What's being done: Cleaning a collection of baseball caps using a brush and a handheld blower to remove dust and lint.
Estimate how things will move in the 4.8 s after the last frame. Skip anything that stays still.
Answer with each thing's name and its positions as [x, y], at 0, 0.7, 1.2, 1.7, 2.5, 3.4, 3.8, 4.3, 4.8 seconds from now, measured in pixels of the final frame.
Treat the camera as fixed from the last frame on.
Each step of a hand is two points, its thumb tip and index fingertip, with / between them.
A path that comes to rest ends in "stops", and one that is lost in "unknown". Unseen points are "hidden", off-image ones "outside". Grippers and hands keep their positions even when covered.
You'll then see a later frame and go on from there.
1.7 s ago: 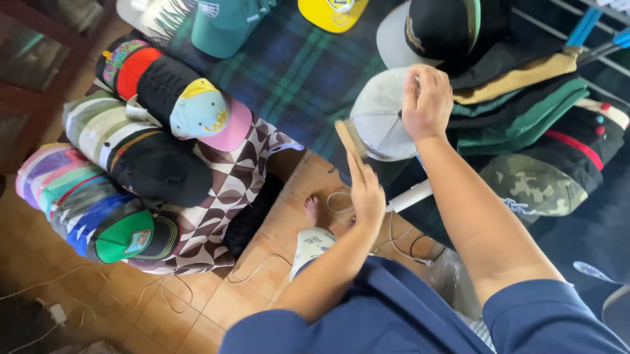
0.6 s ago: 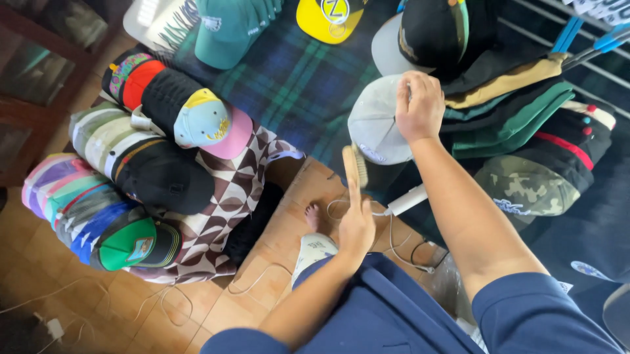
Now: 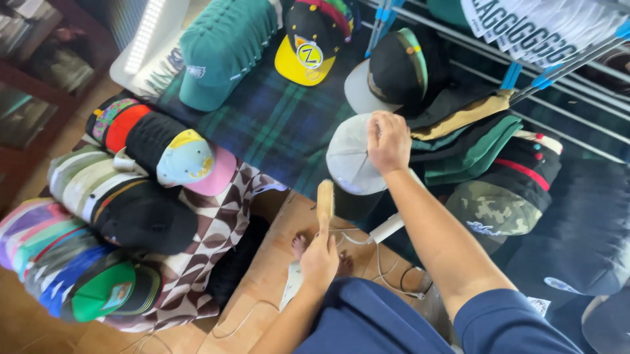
wooden hand brush: [325, 208] [326, 214] [337, 228] [386, 214] [350, 145] [393, 147] [376, 194] [407, 177] [382, 244]
left hand: [335, 239]/[327, 218] [325, 243]/[321, 220] [337, 254]/[333, 234] [377, 225]/[396, 208] [343, 177]/[345, 165] [358, 167]/[371, 144] [351, 195]/[363, 161] [356, 191]/[367, 161] [354, 186]/[364, 156]
right hand: [370, 122]/[371, 124] [372, 132]/[372, 130] [373, 135]/[374, 135] [374, 137]/[374, 135] [393, 132]/[389, 122] [350, 152]/[377, 146] [370, 209]/[380, 184] [406, 190]/[414, 175] [373, 248]/[384, 244]

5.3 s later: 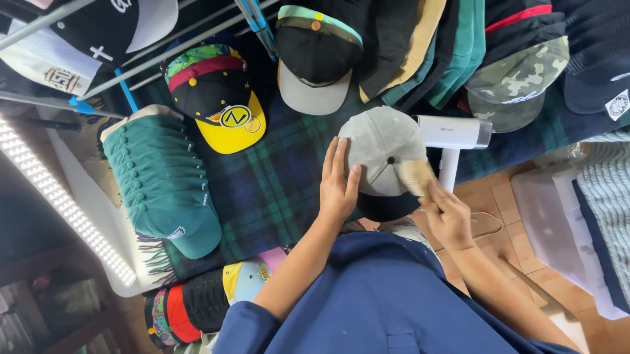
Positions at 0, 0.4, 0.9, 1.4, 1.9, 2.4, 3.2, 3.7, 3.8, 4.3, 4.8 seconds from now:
wooden hand brush: [421, 183] [441, 145] [452, 198] [454, 179] [465, 166] [445, 199] [410, 147] [455, 179] [453, 179] [418, 109] [325, 179]
left hand: [357, 168]/[345, 140] [359, 183]/[342, 161] [380, 202]/[386, 192] [374, 216]/[399, 198] [380, 215]/[397, 203] [390, 201]/[388, 201] [389, 224]/[380, 217] [373, 210]/[368, 215] [370, 206]/[365, 212] [356, 197]/[360, 196] [341, 192]/[341, 185]
right hand: [421, 200]/[427, 182] [438, 156]/[445, 141] [449, 222]/[452, 204] [472, 196]/[470, 193] [465, 192]/[475, 166] [442, 219]/[455, 199] [426, 172]/[422, 150] [459, 187]/[453, 182] [457, 190]/[453, 184] [444, 122]/[429, 98] [342, 207]/[336, 178]

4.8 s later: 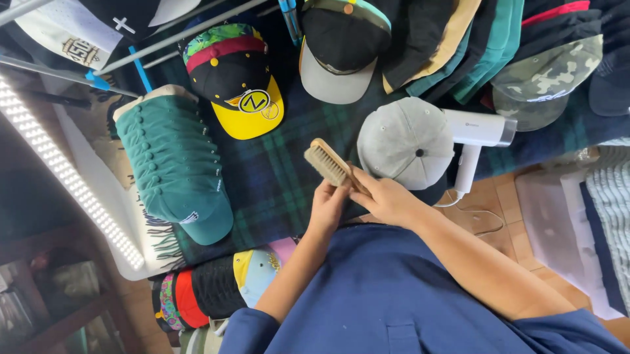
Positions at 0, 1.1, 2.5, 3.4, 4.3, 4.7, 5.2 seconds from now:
wooden hand brush: [337, 169] [327, 117] [348, 125] stops
white handheld steamer: [474, 134] [471, 115] [524, 108] [500, 68] [470, 42] [504, 66] [494, 67]
left hand: [352, 182]/[352, 176] [339, 147]/[329, 138] [432, 131]/[429, 114] [426, 133]/[421, 114] [393, 146]/[367, 125] [418, 178]/[357, 135] [402, 183]/[349, 155]
right hand: [352, 196]/[348, 168] [475, 145]/[472, 138] [536, 148]/[533, 134] [542, 108]/[533, 65] [495, 73]/[489, 63] [533, 100]/[508, 91] [512, 102]/[501, 94]

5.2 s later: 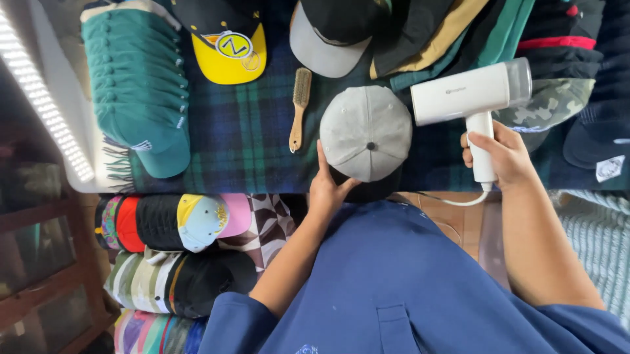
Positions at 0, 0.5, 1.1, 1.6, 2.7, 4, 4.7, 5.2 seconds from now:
white handheld steamer: [472, 97] [486, 104] [506, 109] [500, 65] [364, 102] [328, 87] [306, 133] [302, 124]
left hand: [359, 183]/[316, 143] [396, 174]/[351, 117] [421, 178]/[346, 144] [399, 186]/[354, 150] [381, 190]/[365, 155] [372, 191]/[374, 165] [368, 183]/[370, 167] [369, 184]/[367, 163]
right hand: [475, 136]/[471, 125] [494, 144]/[486, 130] [511, 148]/[510, 138] [516, 117]/[516, 86] [418, 117]/[412, 90] [350, 80]/[355, 70] [338, 125]/[330, 112] [336, 126]/[331, 107]

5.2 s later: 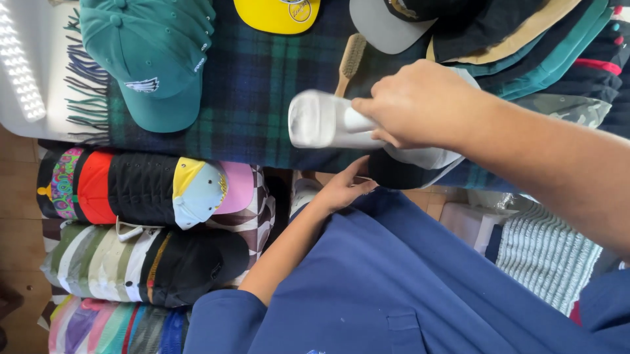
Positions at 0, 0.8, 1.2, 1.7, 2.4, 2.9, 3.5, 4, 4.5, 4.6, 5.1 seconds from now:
white handheld steamer: [333, 121] [422, 168] [436, 186] [483, 176] [526, 206] [484, 199] [521, 190] [526, 204] [511, 192] [518, 185] [517, 197]
left hand: [377, 184]/[369, 156] [369, 152]/[365, 140] [403, 156]/[380, 141] [385, 134]/[385, 129] [387, 135]/[392, 137] [380, 139]/[386, 141] [389, 147]/[396, 151] [390, 145]/[398, 148] [391, 148]/[399, 154] [393, 147]/[401, 153] [397, 150]/[404, 158]
right hand: [380, 133]/[373, 107] [437, 200]/[456, 177] [429, 216]/[449, 194] [451, 193]/[476, 190] [484, 210]/[477, 224] [483, 202]/[496, 200] [504, 198]/[510, 193] [497, 206]/[486, 220] [489, 198]/[486, 203] [495, 191]/[493, 196] [490, 198]/[485, 212]

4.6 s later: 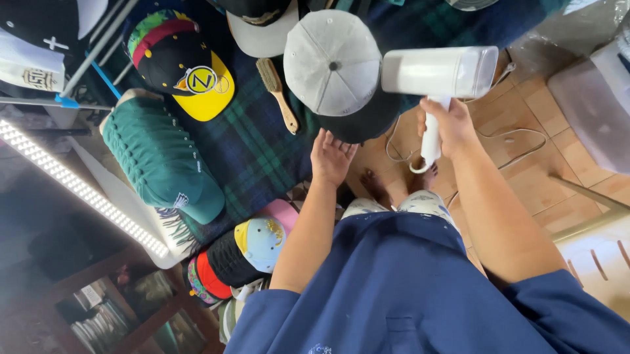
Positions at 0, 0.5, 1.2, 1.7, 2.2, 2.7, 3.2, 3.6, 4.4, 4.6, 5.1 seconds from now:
white handheld steamer: [439, 78] [432, 89] [392, 126] [334, 147] [326, 139] [447, 75] [423, 19] [412, 3] outside stops
left hand: [320, 129]/[332, 128] [324, 129]/[336, 130] [319, 130]/[337, 128] [320, 141]/[344, 139] [320, 132]/[345, 128] [307, 132]/[329, 125] [298, 130]/[305, 124] [298, 117]/[316, 120] [303, 114]/[304, 116] [279, 84]/[270, 70] [266, 64]/[276, 48]
right hand: [422, 100]/[427, 105] [416, 111]/[424, 127] [399, 153]/[412, 135] [371, 166]/[371, 151] [367, 169]/[376, 149] [436, 124]/[448, 119] [418, 58]/[425, 64] [423, 67]/[429, 72] [389, 60]/[386, 53] [366, 25]/[348, 6] [333, 17]/[314, 15]

